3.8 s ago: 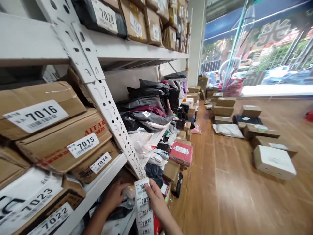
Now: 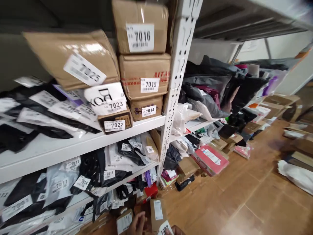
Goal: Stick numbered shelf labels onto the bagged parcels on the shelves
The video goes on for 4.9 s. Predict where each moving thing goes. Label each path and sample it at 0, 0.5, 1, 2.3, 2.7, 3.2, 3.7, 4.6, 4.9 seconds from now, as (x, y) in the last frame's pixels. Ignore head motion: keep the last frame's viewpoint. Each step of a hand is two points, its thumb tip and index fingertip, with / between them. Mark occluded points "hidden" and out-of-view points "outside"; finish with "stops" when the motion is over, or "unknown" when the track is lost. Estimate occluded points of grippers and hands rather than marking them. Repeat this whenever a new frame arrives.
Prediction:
small black bagged parcel: hidden hidden (142, 185) (145, 178) (141, 180) (140, 180) (141, 178) (140, 174) (140, 174)
label numbered 7028: hidden hidden hidden hidden hidden (144, 196) (145, 195) (139, 194) (140, 190)

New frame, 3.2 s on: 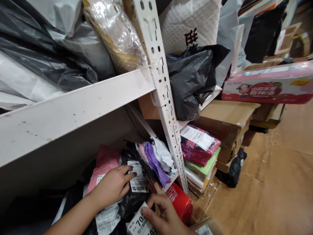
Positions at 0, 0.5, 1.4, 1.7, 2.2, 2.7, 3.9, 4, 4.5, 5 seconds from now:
strip of numbered labels: (142, 223) (147, 227) outside outside outside outside (143, 228) (144, 228) (148, 232) (143, 224)
small black bagged parcel: (133, 183) (127, 174) (125, 163) (125, 163) (128, 164) hidden (123, 163) (123, 163) (123, 163) hidden
pale pink bagged parcel: (143, 153) (143, 153) (143, 153) (143, 153) (143, 153) (143, 153) (143, 153) (143, 153) (143, 153) (135, 162)
label numbered 7028: (151, 231) (148, 227) (129, 229) (131, 214) (141, 226) (138, 214) (134, 190) (136, 189) (136, 190) hidden
label numbered 7032: hidden hidden hidden hidden hidden hidden hidden hidden outside (145, 229)
left hand: (127, 183)/(136, 178) (133, 190)/(140, 196) (135, 188)/(141, 188) (136, 187)/(137, 185) (137, 188)/(136, 181) unknown
right hand: (144, 212)/(145, 207) (147, 195)/(149, 205) (130, 209)/(131, 211) (133, 194)/(136, 201) (144, 209)/(148, 219) (141, 207)/(139, 200) (139, 187)/(144, 200) (138, 188)/(145, 201) (143, 229)/(143, 219) (139, 187)/(137, 190)

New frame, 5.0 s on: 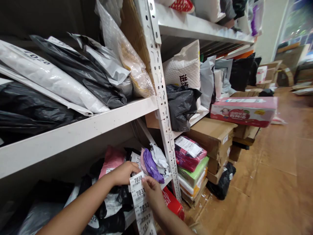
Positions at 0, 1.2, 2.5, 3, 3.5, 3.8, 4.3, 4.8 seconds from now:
strip of numbered labels: (142, 206) (149, 203) (145, 197) (145, 199) (150, 200) (159, 210) (173, 195) (161, 200)
pale pink bagged parcel: (138, 161) (143, 170) (142, 154) (141, 154) (141, 156) (144, 164) (143, 159) (143, 159)
purple bagged parcel: (152, 166) (152, 166) (152, 166) (152, 166) (152, 166) (152, 166) (154, 167) (147, 161)
label numbered 7032: (143, 209) hidden (143, 187) (144, 183) (146, 180) (157, 208) (167, 181) (155, 177)
label numbered 7033: (145, 219) hidden (146, 200) (147, 190) (149, 193) (157, 193) (172, 193) (157, 190)
left hand: (138, 180)/(138, 183) (140, 170)/(141, 163) (143, 164)/(149, 169) (147, 168)/(149, 167) (147, 168)/(150, 167) (150, 172)/(149, 168) (149, 170)/(160, 169) (157, 178)/(155, 176)
right hand: (141, 177)/(138, 182) (145, 189)/(153, 197) (143, 176)/(140, 173) (145, 169)/(145, 172) (148, 178)/(145, 176) (164, 216)/(157, 211) (169, 182)/(165, 183) (156, 178)/(154, 183)

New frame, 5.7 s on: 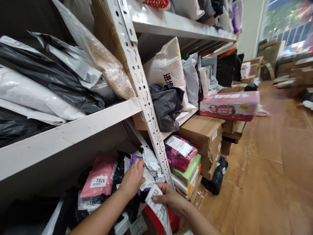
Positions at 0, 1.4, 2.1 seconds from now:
strip of numbered labels: (159, 208) (175, 224) (171, 229)
label numbered 7033: (155, 195) (156, 170) (152, 169)
left hand: (141, 176)/(144, 162) (154, 165)/(151, 160) (165, 204)/(167, 200)
right hand: (153, 202)/(153, 197) (158, 190)/(163, 194) (166, 203)/(169, 203)

